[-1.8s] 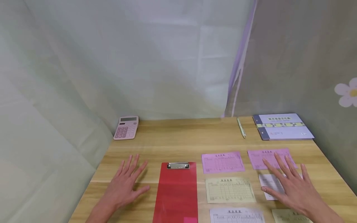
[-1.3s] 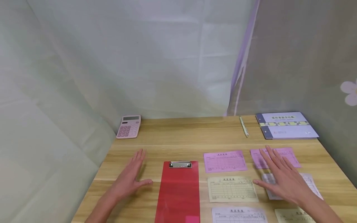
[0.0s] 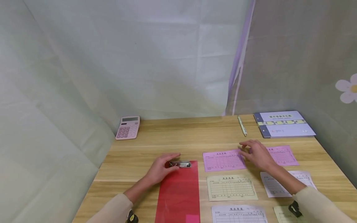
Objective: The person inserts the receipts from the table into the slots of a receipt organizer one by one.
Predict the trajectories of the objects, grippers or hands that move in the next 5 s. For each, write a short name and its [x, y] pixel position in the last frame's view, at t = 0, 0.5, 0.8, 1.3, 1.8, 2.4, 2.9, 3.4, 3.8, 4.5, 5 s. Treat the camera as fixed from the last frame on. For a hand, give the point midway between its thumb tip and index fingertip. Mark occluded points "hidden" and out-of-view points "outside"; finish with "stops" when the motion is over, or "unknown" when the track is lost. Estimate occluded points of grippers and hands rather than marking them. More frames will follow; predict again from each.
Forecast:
pink paper receipt: [224, 160] [224, 160] [224, 161] [224, 160] [224, 160] [224, 159] [221, 157] [210, 158] [199, 174] [185, 183] [184, 183]
right hand: [234, 149] [234, 149] [233, 150] [233, 150] [232, 150] [232, 151] [230, 146] [219, 147] [206, 160] [194, 171] [189, 169]

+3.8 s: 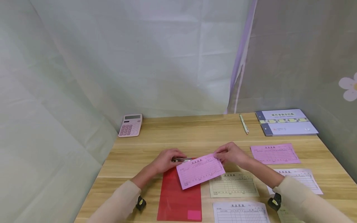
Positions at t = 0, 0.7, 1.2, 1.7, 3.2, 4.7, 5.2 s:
pink paper receipt: [200, 171] [187, 180] [185, 180] [183, 180] [182, 172] stops
right hand: [208, 157] [196, 168] [190, 167] [189, 166] [189, 163] stops

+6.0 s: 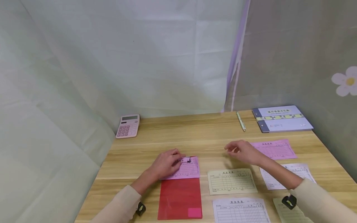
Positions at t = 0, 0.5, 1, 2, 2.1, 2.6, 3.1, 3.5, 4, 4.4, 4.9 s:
pale yellow paper receipt: [231, 181] [231, 181] [231, 181] [231, 179] [231, 179] [219, 170] [197, 177] [187, 181] [181, 175] stops
right hand: [220, 152] [236, 166] [239, 172] [239, 169] [238, 166] [225, 157] [205, 160] [193, 166] [188, 163] stops

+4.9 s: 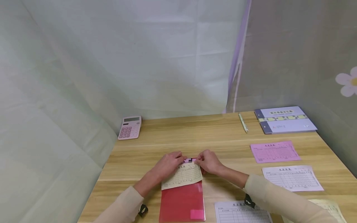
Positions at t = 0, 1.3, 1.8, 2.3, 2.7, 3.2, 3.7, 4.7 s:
right hand: [190, 164] [190, 163] [190, 163] [190, 163] [191, 158] [191, 165] [192, 166] [202, 161]

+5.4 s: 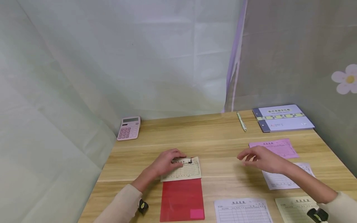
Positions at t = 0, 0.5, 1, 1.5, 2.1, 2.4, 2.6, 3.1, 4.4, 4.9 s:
white paper receipt: [243, 212] [243, 212] [243, 212] [243, 210] [238, 201] [237, 198] [236, 193] [223, 179] [184, 181] [184, 179]
right hand: [234, 162] [246, 183] [248, 200] [247, 196] [246, 192] [245, 186] [243, 180] [230, 166] [188, 164] [188, 164]

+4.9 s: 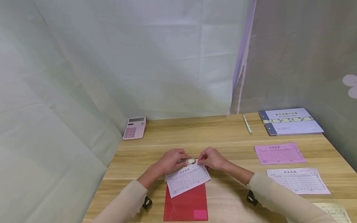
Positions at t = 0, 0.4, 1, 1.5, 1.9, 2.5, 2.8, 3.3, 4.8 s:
white paper receipt: [188, 180] [189, 180] [186, 175] [186, 174] stops

